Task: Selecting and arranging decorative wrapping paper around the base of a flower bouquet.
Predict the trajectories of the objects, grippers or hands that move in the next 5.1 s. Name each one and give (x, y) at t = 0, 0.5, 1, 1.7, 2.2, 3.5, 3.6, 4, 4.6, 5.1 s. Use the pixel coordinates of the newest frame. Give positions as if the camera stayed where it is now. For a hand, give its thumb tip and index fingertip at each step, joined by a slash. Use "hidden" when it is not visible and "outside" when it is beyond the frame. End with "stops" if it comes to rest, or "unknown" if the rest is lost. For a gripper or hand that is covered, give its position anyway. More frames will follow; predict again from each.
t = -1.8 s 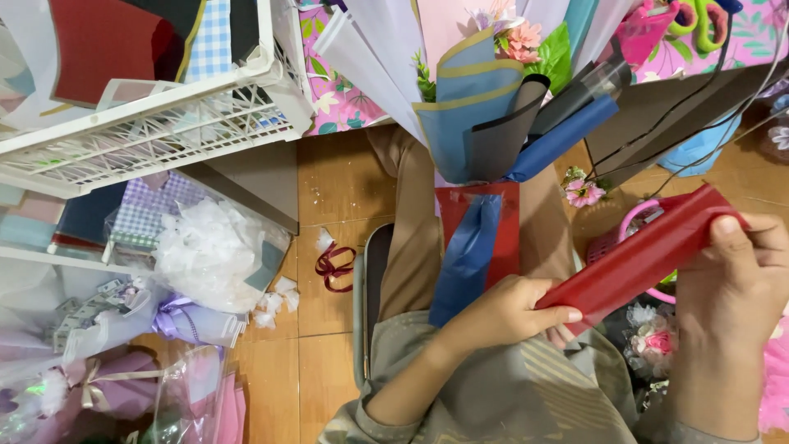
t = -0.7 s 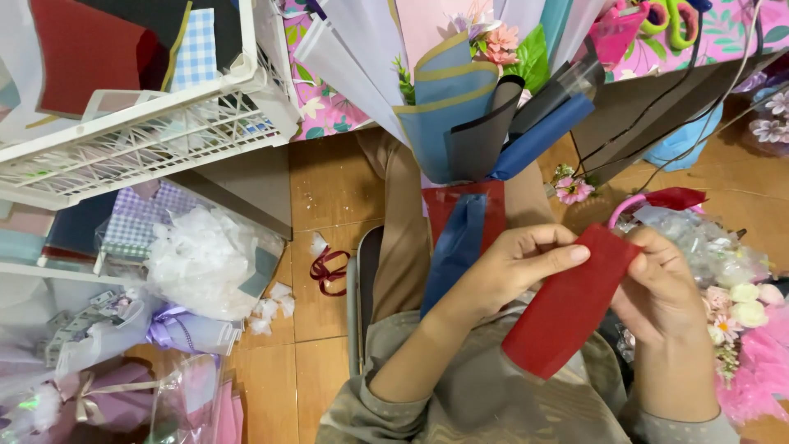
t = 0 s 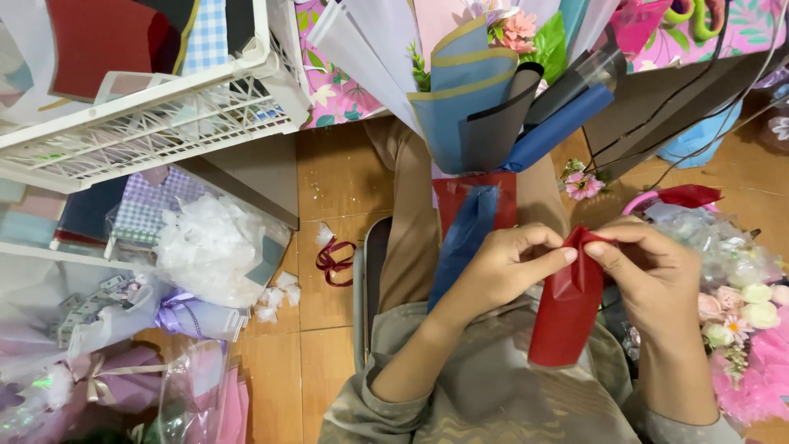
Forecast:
red wrapping paper piece: (567, 300) (563, 297) (527, 249) (499, 251) (479, 243) (486, 249) (487, 249) (491, 243) (492, 251) (493, 250)
wrapped flower bouquet: (487, 123) (487, 123) (487, 123) (470, 126) (423, 112) (416, 116) (416, 116) (411, 117) stops
left hand: (571, 254)/(566, 266) (549, 252)/(533, 273) (512, 218)/(511, 195) (456, 199)/(424, 171) (433, 185)/(390, 160) (471, 233)/(462, 193) (474, 234)/(462, 193) (482, 237)/(462, 198) stops
right hand: (590, 248)/(592, 238) (555, 238)/(554, 212) (522, 202)/(523, 201) (490, 207)/(493, 204) (461, 194)/(465, 188) (462, 190)/(485, 168) (462, 190)/(483, 167) (548, 154)/(546, 146) outside/(653, 3) outside

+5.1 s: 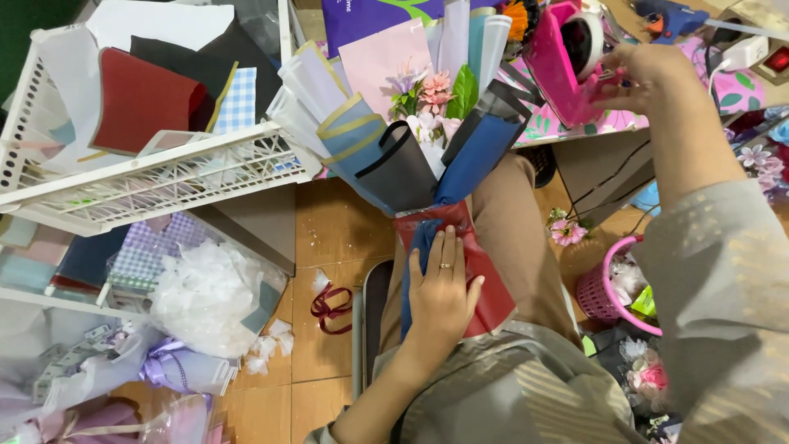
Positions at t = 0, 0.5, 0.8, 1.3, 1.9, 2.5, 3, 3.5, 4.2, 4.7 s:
strip of clear tape: hidden hidden (598, 83) (589, 133) (528, 179) (462, 229) (438, 227) stops
right hand: (605, 63)/(614, 64) (612, 94)/(621, 93) (601, 95)/(617, 109) (600, 124)/(605, 125) (617, 107)/(629, 108) (467, 229)/(472, 232) (440, 231)/(443, 226) (446, 233)/(439, 228) (455, 228)/(452, 234) (457, 221)/(457, 229)

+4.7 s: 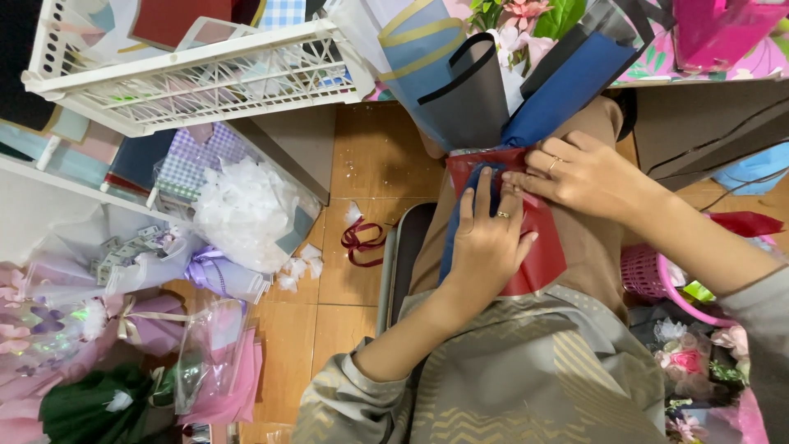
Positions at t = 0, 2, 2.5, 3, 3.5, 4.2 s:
red wrapping paper piece: (542, 241) (539, 263) stops
wrapped flower bouquet: (478, 99) (499, 113) stops
right hand: (527, 170)/(524, 179) (636, 167)/(629, 158) (626, 175)/(619, 168) (657, 156)/(648, 150) (695, 155)/(676, 145) (701, 165)/(684, 160)

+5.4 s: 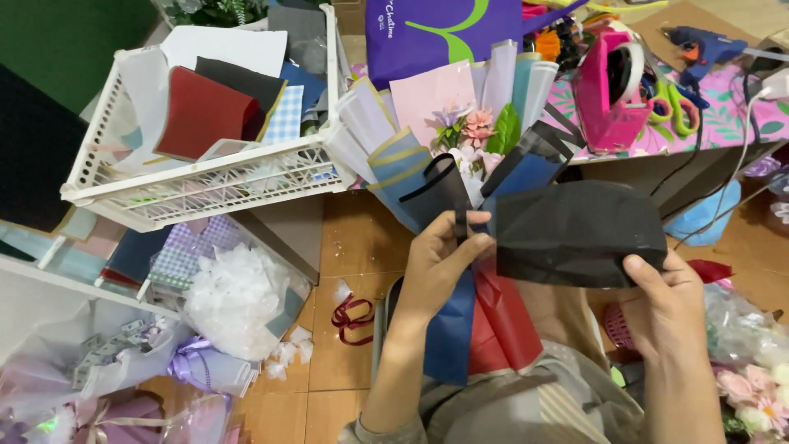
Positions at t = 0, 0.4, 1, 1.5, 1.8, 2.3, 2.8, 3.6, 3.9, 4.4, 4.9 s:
black wrapping paper piece: (570, 234) (581, 276) (590, 280) (610, 282) (601, 308) (599, 309) (597, 313) (493, 262) (567, 303) (564, 323) (529, 327)
left hand: (485, 236)/(487, 218) (499, 248)/(489, 201) (593, 275)/(590, 277) (626, 292)/(613, 259) (633, 299)/(612, 264) (601, 279)/(587, 258) (603, 280)/(600, 267) (488, 220)/(484, 212) (587, 275)/(586, 278) (587, 291)/(582, 301) (554, 286)/(551, 297)
right hand: (630, 261)/(631, 242) (635, 299)/(626, 275) (660, 269)/(698, 234) (617, 313)/(623, 239) (603, 320)/(608, 287) (599, 315)/(605, 285) (595, 313)/(603, 290) (528, 324)/(516, 322) (626, 309)/(613, 275) (625, 311)/(623, 311) (568, 293)/(571, 283)

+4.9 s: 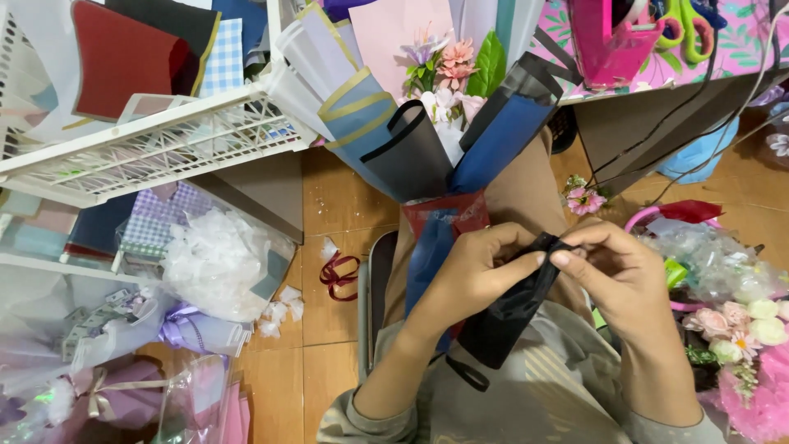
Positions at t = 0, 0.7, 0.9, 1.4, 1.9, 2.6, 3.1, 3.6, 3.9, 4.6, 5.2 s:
black wrapping paper piece: (512, 306) (479, 315) (510, 289) (525, 288) (545, 296) (567, 269) (578, 260) (489, 279) (430, 284) (420, 283) (420, 277)
left hand: (542, 255)/(538, 266) (506, 255)/(502, 268) (505, 264)/(496, 263) (524, 270)/(482, 289) (540, 294)/(532, 303) (521, 327)/(528, 316) (518, 304)/(532, 313) (469, 245)/(477, 237) (442, 232)/(442, 230) (430, 218)/(432, 221) (427, 215)/(416, 209)
right hand: (557, 258)/(561, 247) (526, 249)/(526, 249) (567, 230)/(566, 230) (589, 227)/(588, 229) (601, 228)/(599, 233) (629, 210)/(631, 214) (651, 203)/(654, 211) (531, 221)/(530, 222) (446, 216)/(446, 214) (466, 237)/(454, 241) (456, 236)/(443, 242)

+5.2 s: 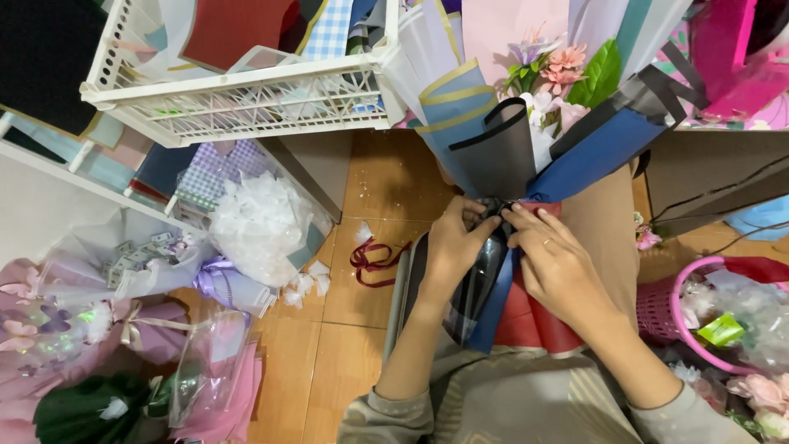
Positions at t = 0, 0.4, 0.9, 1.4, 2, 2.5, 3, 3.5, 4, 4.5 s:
black wrapping paper piece: (478, 277) (482, 274) (481, 249) (502, 241) (533, 234) (507, 225) (491, 269) (507, 270) (504, 270) (485, 235)
wrapped flower bouquet: (509, 153) (517, 156) (511, 144) (518, 159) (549, 143) (520, 140) (526, 145) (548, 147) (550, 148) (501, 144)
left hand: (496, 218)/(483, 210) (511, 217)/(471, 196) (488, 205)/(481, 200) (490, 208)/(471, 208) (516, 199)/(501, 193) (519, 200)/(512, 181) (534, 194)/(507, 176) (536, 202)/(519, 170) (534, 202)/(518, 175) (498, 200)/(492, 189)
right hand: (527, 245)/(512, 248) (534, 240)/(514, 244) (541, 243)/(527, 233) (563, 258)/(540, 255) (624, 251)/(604, 258) (648, 249)/(631, 253) outside (780, 34)/outside outside (772, 69)/(771, 56)

